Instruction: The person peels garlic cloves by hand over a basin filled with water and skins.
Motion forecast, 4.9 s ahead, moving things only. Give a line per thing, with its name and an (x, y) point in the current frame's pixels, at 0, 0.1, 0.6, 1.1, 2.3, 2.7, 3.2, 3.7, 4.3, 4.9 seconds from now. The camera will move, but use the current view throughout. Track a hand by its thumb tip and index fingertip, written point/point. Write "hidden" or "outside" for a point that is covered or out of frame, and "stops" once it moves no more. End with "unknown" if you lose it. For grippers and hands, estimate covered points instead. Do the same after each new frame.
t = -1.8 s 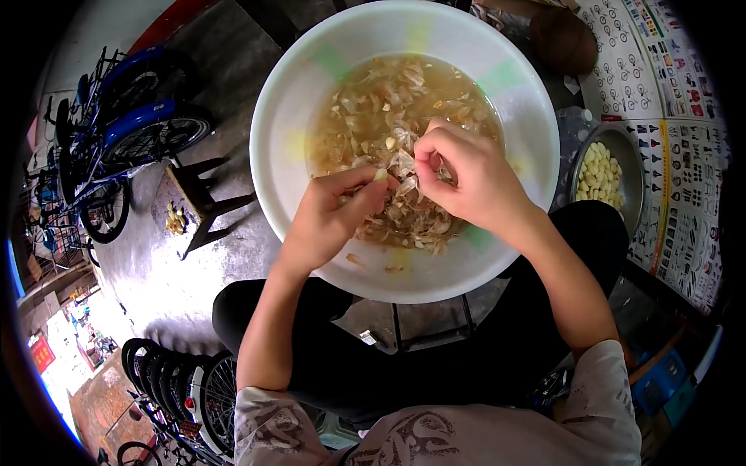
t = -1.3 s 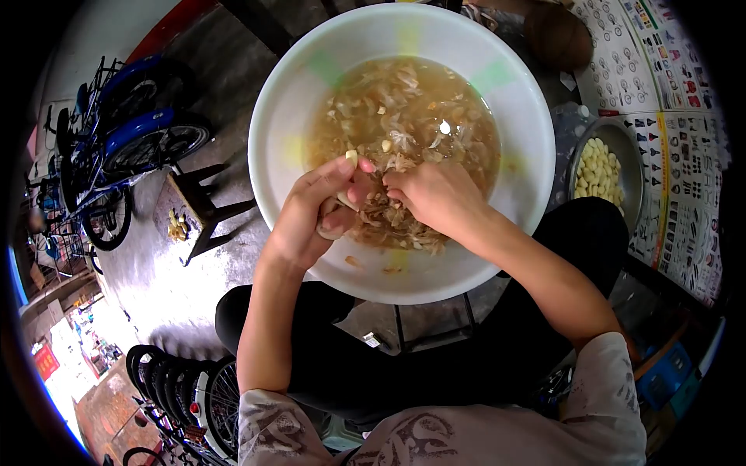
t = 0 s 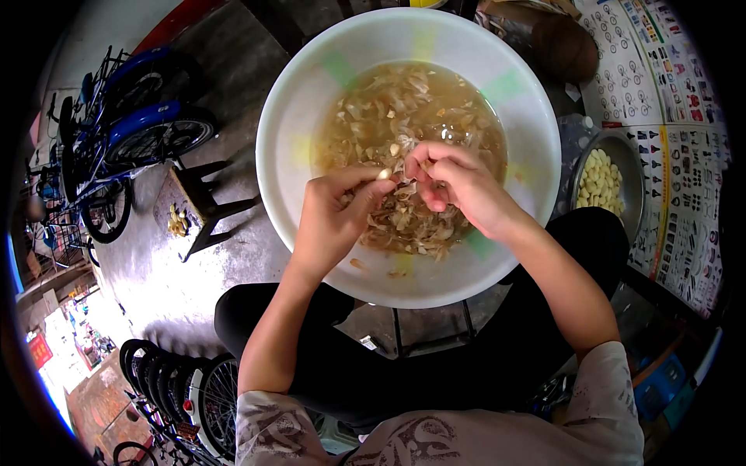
small pale garlic clove: (385, 174) (390, 180) (407, 176) hidden hidden hidden hidden hidden hidden hidden
pale garlic clove: (423, 175) (426, 173) (442, 166) hidden hidden hidden hidden hidden hidden hidden
yellowish garlic clove: hidden hidden hidden hidden hidden (399, 171) (389, 178) (396, 181) (370, 155) (393, 191)
left hand: (385, 181)/(388, 182) (388, 189)/(387, 182) (386, 188)/(386, 175) (390, 192)/(400, 177) (387, 180)/(383, 183) (387, 186)/(388, 164) (386, 188)/(381, 176) (377, 187)/(383, 176) (373, 165)/(385, 155) (405, 199)/(394, 187)
right hand: (419, 161)/(408, 176) (405, 176)/(407, 188) (419, 176)/(415, 178) (653, 194)/(649, 192) (398, 184)/(389, 178) (411, 170)/(403, 159) (405, 177)/(396, 170) (404, 186)/(400, 174) (412, 184)/(406, 173) (409, 188)/(403, 180)

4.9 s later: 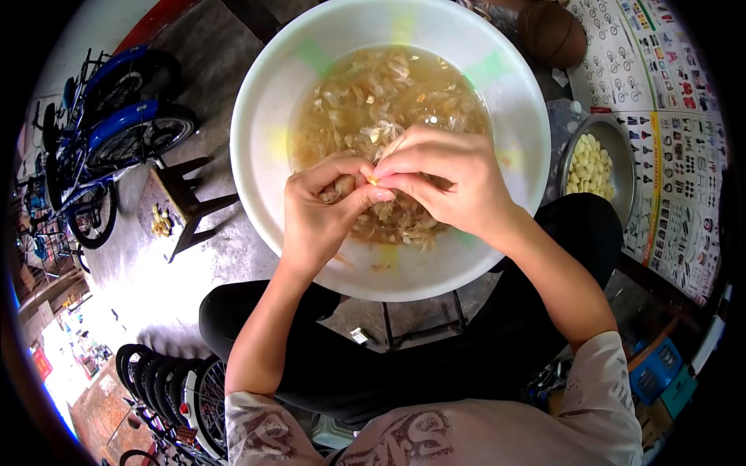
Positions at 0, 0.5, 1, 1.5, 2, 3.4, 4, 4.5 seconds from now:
yellowish garlic clove: (372, 179) (389, 182) (389, 172) (373, 162) (391, 181) (362, 155) (364, 157) (347, 153)
left hand: (385, 187)/(374, 175) (399, 191)/(391, 179) (388, 180)/(391, 181) (370, 171)/(376, 168) (398, 198)/(389, 179) (363, 159)/(377, 159) (367, 162)/(377, 150) (334, 149)/(355, 145)
right hand: (389, 176)/(382, 167) (407, 187)/(409, 174) (405, 175)/(408, 166) (411, 169)/(396, 150) (411, 180)/(410, 176) (384, 171)/(382, 151) (388, 173)/(388, 167) (409, 148)/(394, 145)

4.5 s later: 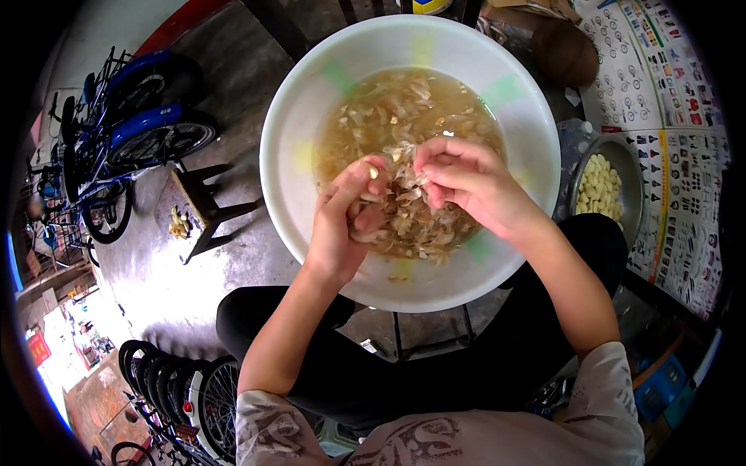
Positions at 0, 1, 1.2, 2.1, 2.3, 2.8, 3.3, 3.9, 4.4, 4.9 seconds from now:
yellowish garlic clove: (373, 171) (314, 158) (313, 159) (365, 182) (366, 184) (365, 184) hidden hidden hidden hidden
left hand: (362, 167)/(380, 164) (308, 154)/(320, 148) (304, 156)/(314, 152) (362, 170)/(374, 172) (363, 171)/(374, 175) (373, 184)/(386, 186) (369, 182)/(384, 186) (367, 180)/(382, 186) (373, 180)/(376, 176) (385, 188)/(379, 184)
right hand: (431, 170)/(418, 167) (405, 166)/(398, 159) (392, 157)/(387, 154) (407, 164)/(393, 154) (408, 168)/(391, 160) (419, 189)/(423, 177) (433, 183)/(426, 174) (414, 161)/(414, 155) (393, 182)/(385, 176) (397, 176)/(395, 165)

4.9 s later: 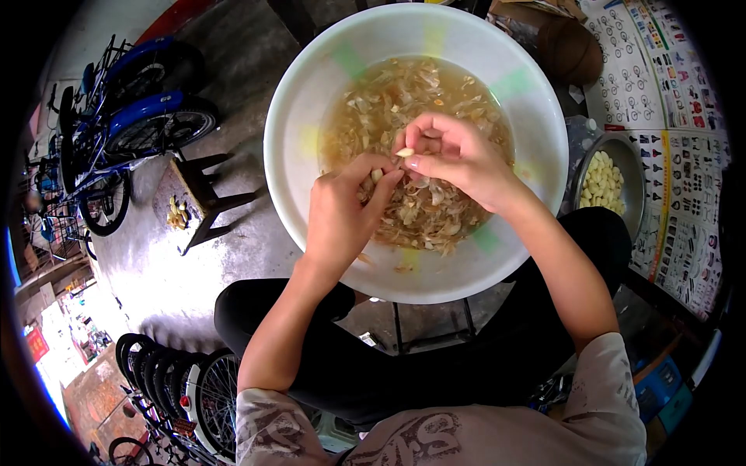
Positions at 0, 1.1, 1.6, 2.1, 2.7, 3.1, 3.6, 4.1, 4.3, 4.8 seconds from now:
plump garlic clove: hidden hidden hidden (397, 169) (398, 165) (401, 163) (398, 159) (378, 155) (380, 155) (396, 169)
left hand: (394, 175)/(388, 171) (364, 176)/(357, 148) (386, 170)/(394, 165) (388, 177)/(389, 154) (388, 169)/(390, 158) (393, 176)/(395, 157) (393, 172)/(393, 148) (374, 156)/(382, 147) (375, 158)/(385, 148) (386, 167)/(402, 165)
right hand: (408, 163)/(406, 151) (405, 161)/(398, 154) (399, 178)/(406, 169) (407, 164)/(413, 156) (411, 162)/(410, 157) (411, 160)/(414, 151) (409, 155)/(409, 158) (417, 159)/(415, 154) (421, 154)/(414, 149) (410, 172)/(409, 161)

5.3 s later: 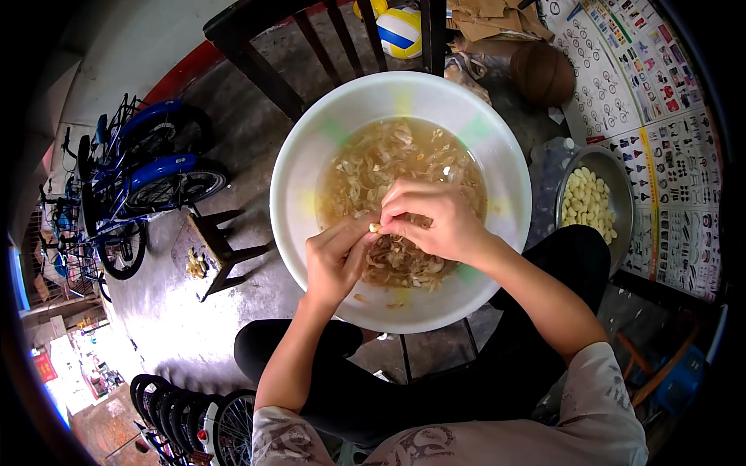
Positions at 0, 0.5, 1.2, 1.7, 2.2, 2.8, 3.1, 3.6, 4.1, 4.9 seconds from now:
plump garlic clove: (374, 227) (377, 228) (384, 238) (384, 233) (384, 229) (367, 212) (370, 212) (387, 223) hidden hidden
left hand: (374, 234)/(376, 219) (378, 237)/(377, 223) (382, 243)/(383, 234) (387, 246)/(391, 239) (381, 234)/(386, 223) (364, 218)/(382, 217) (366, 221)/(380, 217) (380, 233)/(377, 223) (379, 232)/(376, 217) (386, 235)/(377, 225)
right hand: (385, 229)/(390, 221) (392, 232)/(398, 226) (397, 240)/(396, 230) (397, 248)/(402, 240) (392, 230)/(401, 226) (393, 235)/(400, 230) (396, 230)/(390, 213) (395, 226)/(394, 219) (393, 221)/(383, 217) (396, 225)/(384, 215)

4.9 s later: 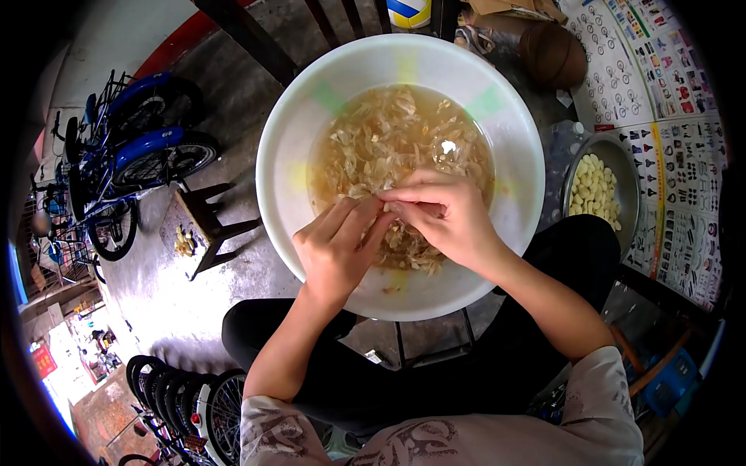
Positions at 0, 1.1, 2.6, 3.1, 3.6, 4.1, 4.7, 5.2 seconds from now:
plump garlic clove: hidden (364, 222) (347, 209) (339, 206) (351, 209) (339, 205) (348, 212) (353, 214)
slender garlic clove: hidden (392, 208) (383, 199) (374, 189) (383, 192) (371, 194) (381, 204) (380, 198)
left hand: (385, 214)/(375, 203) (385, 218)/(378, 209) (372, 201)/(376, 200) (363, 197)/(370, 190) (376, 202)/(378, 192) (357, 196)/(374, 189) (369, 205)/(378, 191) (369, 202)/(381, 184)
right hand: (397, 204)/(384, 192) (404, 207)/(391, 199) (400, 193)/(400, 190) (401, 186)/(395, 178) (396, 194)/(395, 186) (389, 202)/(380, 193) (389, 205)/(395, 196) (391, 213)/(394, 204)

